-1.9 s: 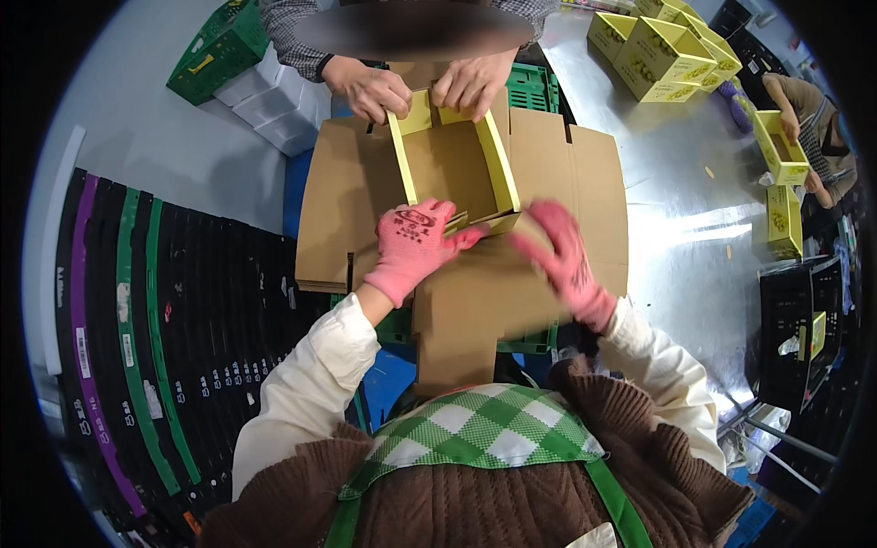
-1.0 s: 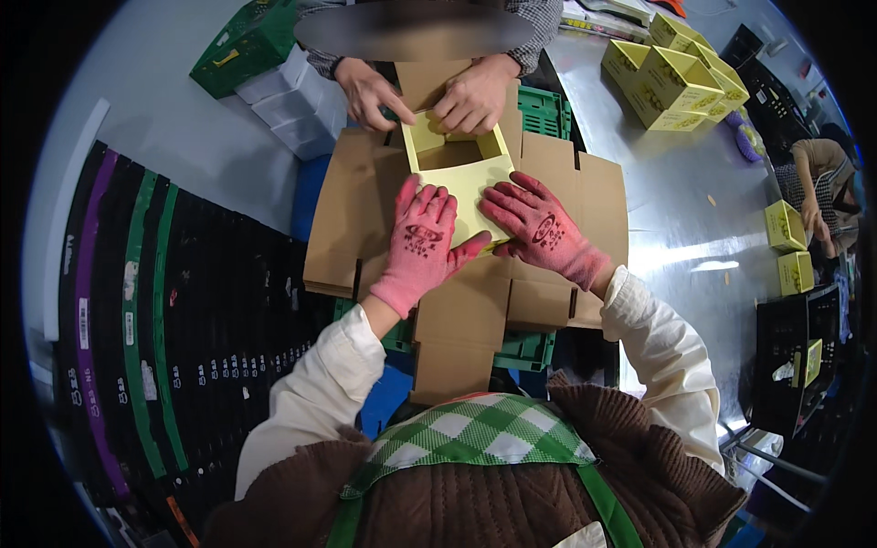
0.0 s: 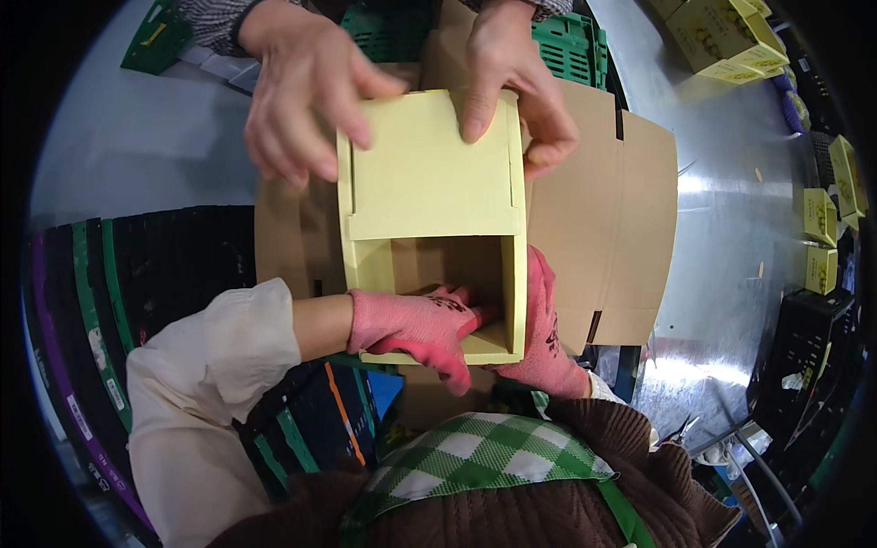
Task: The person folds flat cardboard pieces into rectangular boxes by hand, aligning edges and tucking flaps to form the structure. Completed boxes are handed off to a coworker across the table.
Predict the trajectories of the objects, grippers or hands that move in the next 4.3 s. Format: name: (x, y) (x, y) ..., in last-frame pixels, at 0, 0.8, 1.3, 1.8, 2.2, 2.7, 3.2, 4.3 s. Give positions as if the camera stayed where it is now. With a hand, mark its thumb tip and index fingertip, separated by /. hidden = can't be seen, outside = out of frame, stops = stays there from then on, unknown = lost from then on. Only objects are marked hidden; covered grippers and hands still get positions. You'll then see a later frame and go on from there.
yellow cardboard box: (433, 230) (449, 223) (482, 221) (469, 204) (445, 203) (445, 203) (445, 203) hidden
yellow cardboard box: (545, 212) (545, 212) (545, 212) (545, 212) (545, 212) (470, 292) (468, 298) (472, 211)
left hand: (459, 391)/(489, 321) (400, 349)/(386, 307) (384, 306)/(400, 247) (372, 287)/(397, 231) (332, 288)/(318, 249) (304, 247)/(277, 233) (304, 244)/(270, 242) (372, 235)/(324, 211)
right hand: (465, 341)/(513, 248) (429, 351)/(429, 256) (451, 383)/(431, 323) (455, 364)/(429, 315) (539, 316)/(574, 264) (635, 260)/(661, 257) (645, 275)/(667, 268) (591, 274)/(623, 254)

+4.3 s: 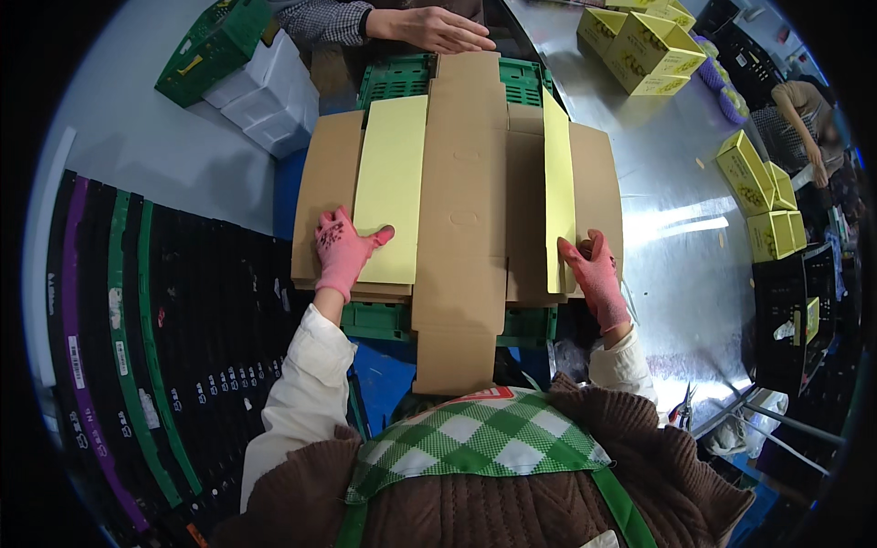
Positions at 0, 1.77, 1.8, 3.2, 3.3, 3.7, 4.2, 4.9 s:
yellow cardboard box: (463, 205) (463, 166) (463, 166) (447, 153) (447, 153) (440, 168) (441, 177) (442, 151)
left hand: (385, 231)/(347, 214) (479, 222)/(447, 200) (481, 216)/(443, 205) (445, 194)/(437, 168) (445, 213)/(436, 202) (476, 278)/(476, 240) (463, 294)/(481, 268) (428, 262)/(429, 238)
right hand: (559, 243)/(585, 233) (500, 207)/(496, 183) (505, 207)/(494, 177) (499, 218)/(475, 165) (498, 219)/(484, 184) (470, 259)/(464, 225) (467, 261)/(497, 190) (435, 236)/(436, 189)

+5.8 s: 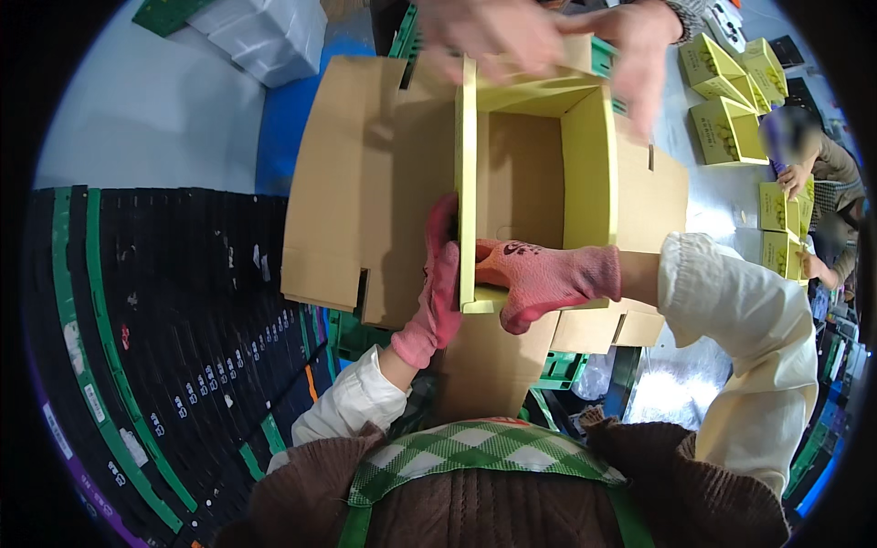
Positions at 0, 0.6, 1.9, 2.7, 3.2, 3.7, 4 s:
yellow cardboard box: (534, 192) (815, 163) stops
yellow cardboard box: (436, 181) (436, 181) (513, 242) (518, 214) (552, 224) (539, 243) (530, 195)
left hand: (456, 240)/(453, 198) (381, 251)/(357, 207) (327, 230)/(285, 212) (427, 217)/(401, 198) (511, 330)/(520, 281) (473, 367)/(479, 335) (506, 290)/(485, 278)
right hand: (506, 326)/(474, 296) (577, 307)/(602, 266) (650, 292)/(668, 287) (601, 273)/(628, 258) (580, 266)/(595, 236) (619, 340)/(606, 326) (559, 291)/(586, 280)

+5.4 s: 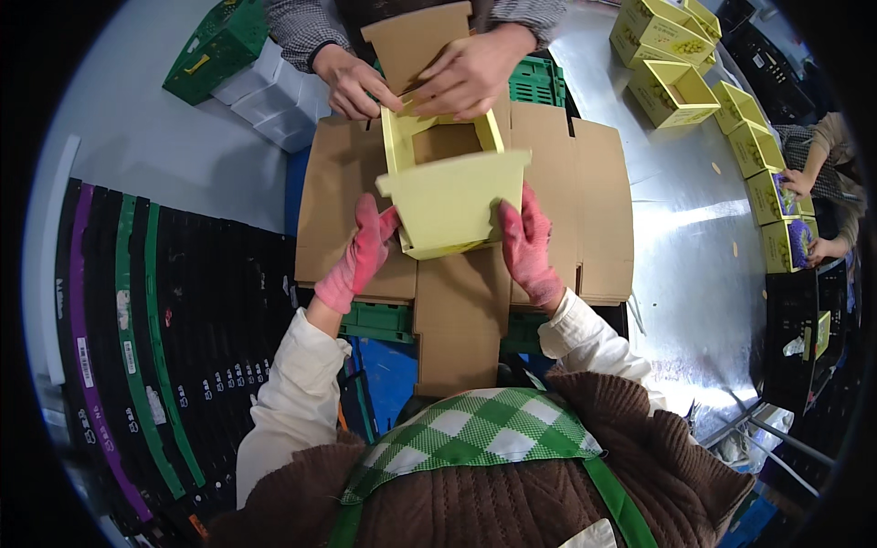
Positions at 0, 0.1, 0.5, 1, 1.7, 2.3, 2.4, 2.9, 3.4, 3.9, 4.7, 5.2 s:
yellow cardboard box: (449, 181) (441, 173) (437, 171) (435, 168) (448, 161) (413, 125) (415, 156) (394, 173) (401, 168) (421, 178) stops
yellow cardboard box: (460, 271) (460, 271) (460, 271) (460, 271) (460, 271) (460, 271) (460, 271) (460, 271) (460, 271) (460, 271) (475, 259) (459, 264)
left hand: (416, 231)/(415, 197) (428, 232)/(412, 190) (446, 231)/(441, 203) (474, 298)/(469, 278) (470, 307)/(493, 267) (452, 286)/(449, 241) (399, 253)/(387, 220) (394, 244)/(409, 218) (391, 220)/(408, 195) (325, 238)/(276, 221) (323, 232)/(291, 219) (323, 239)/(291, 221)
right hand: (492, 213)/(497, 175) (491, 197)/(499, 167) (499, 253)/(479, 193) (481, 276)/(472, 247) (472, 277)/(495, 211) (468, 268)/(440, 179) (444, 299)/(438, 253) (465, 303)/(440, 274) (466, 290)/(434, 262) (613, 248)/(635, 239) (625, 254)/(650, 245) (614, 250)/(638, 244)

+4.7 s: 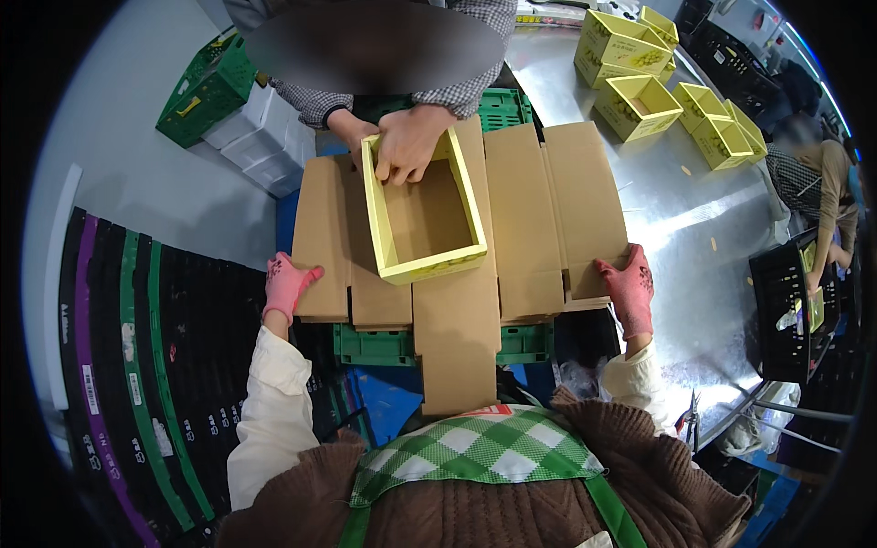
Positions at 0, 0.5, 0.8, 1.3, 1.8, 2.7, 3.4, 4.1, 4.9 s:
yellow cardboard box: (463, 281) (452, 286) (448, 288) (449, 276) (445, 232) (424, 232) (412, 227) (411, 209) (408, 199)
left hand: (318, 270)/(287, 259) (319, 276)/(288, 260) (318, 269)/(286, 259) (313, 264)/(286, 258) (381, 266)/(369, 238) (418, 279)/(404, 275) (366, 304)/(351, 278) (427, 279)/(409, 274) (415, 259)/(395, 227)
right hand: (602, 262)/(625, 250) (591, 259)/(614, 251) (590, 267)/(613, 259) (589, 265)/(613, 253) (512, 281)/(513, 251) (474, 256)/(480, 222) (483, 287)/(492, 261) (482, 319)/(459, 292) (458, 217)/(474, 181)

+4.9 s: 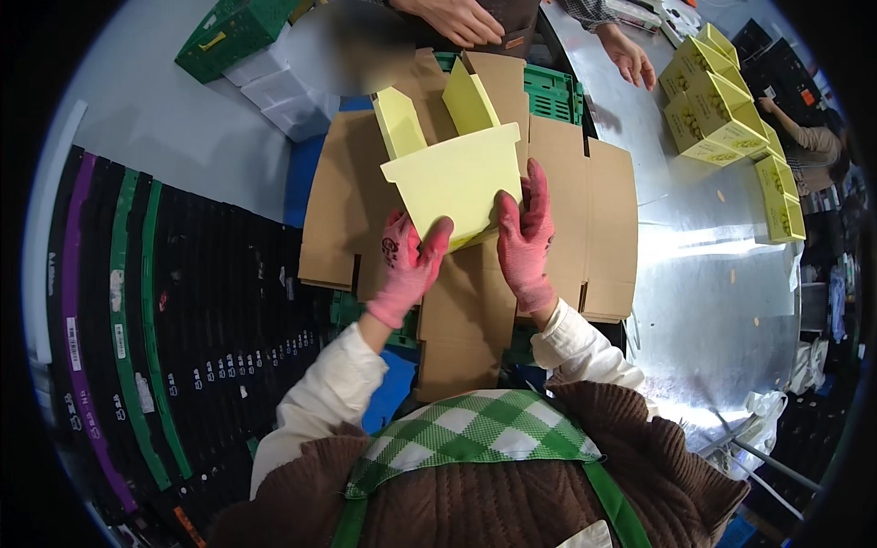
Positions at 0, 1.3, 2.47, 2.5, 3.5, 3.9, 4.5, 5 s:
yellow cardboard box: (449, 167) (449, 226) (486, 236) (485, 237) (477, 231) (476, 248) (471, 248) (435, 249)
left hand: (444, 233)/(428, 194) (476, 344)/(490, 286) (469, 344)/(466, 325) (470, 342)/(469, 325) (481, 320)/(478, 295) (460, 339)/(421, 287) (432, 332)/(430, 312) (364, 297)/(350, 262)
right hand: (502, 199)/(525, 164) (481, 303)/(507, 222) (569, 325)/(535, 293) (573, 323)/(536, 292) (566, 310)/(543, 284) (493, 353)/(455, 318) (486, 344)/(459, 323) (635, 252)/(633, 236)

